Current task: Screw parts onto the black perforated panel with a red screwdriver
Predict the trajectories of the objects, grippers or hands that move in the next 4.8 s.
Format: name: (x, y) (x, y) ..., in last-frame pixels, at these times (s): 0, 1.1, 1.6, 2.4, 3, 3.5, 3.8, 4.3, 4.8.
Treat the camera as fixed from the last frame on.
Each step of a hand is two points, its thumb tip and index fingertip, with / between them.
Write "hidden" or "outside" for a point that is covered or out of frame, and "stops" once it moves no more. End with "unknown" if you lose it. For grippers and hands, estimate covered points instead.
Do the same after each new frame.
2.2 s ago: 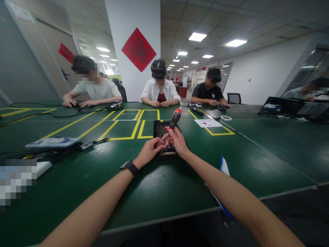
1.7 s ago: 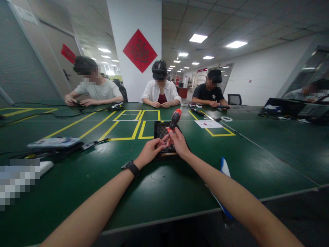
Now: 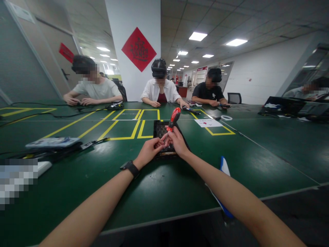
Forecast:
red and black screwdriver: (172, 123) (182, 127) stops
left hand: (165, 146)/(164, 146) (160, 141)/(161, 141) (160, 142)/(161, 142) (162, 143)/(162, 138) (160, 143)/(163, 138) (161, 143)/(163, 139) stops
right hand: (169, 132)/(166, 127) (179, 128)/(179, 128) (180, 127)/(180, 127) (181, 127)/(180, 129) stops

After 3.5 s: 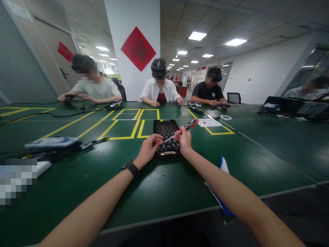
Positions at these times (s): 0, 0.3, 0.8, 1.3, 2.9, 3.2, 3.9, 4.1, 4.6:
left hand: (161, 142)/(163, 139) (161, 141)/(162, 139) (161, 141)/(161, 140) (161, 141)/(161, 140) (161, 140)/(162, 139) (158, 137)/(165, 140) (163, 142)/(170, 146) (163, 143)/(170, 147) (166, 146)/(172, 149)

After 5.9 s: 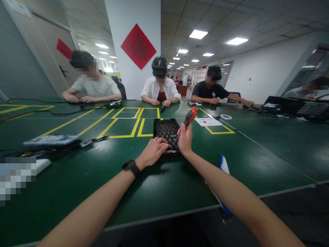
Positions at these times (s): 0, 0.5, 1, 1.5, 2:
left hand: (167, 145)/(173, 146) (167, 145)/(173, 146) (164, 141)/(171, 143) (155, 143)/(158, 137) (171, 141)/(170, 141)

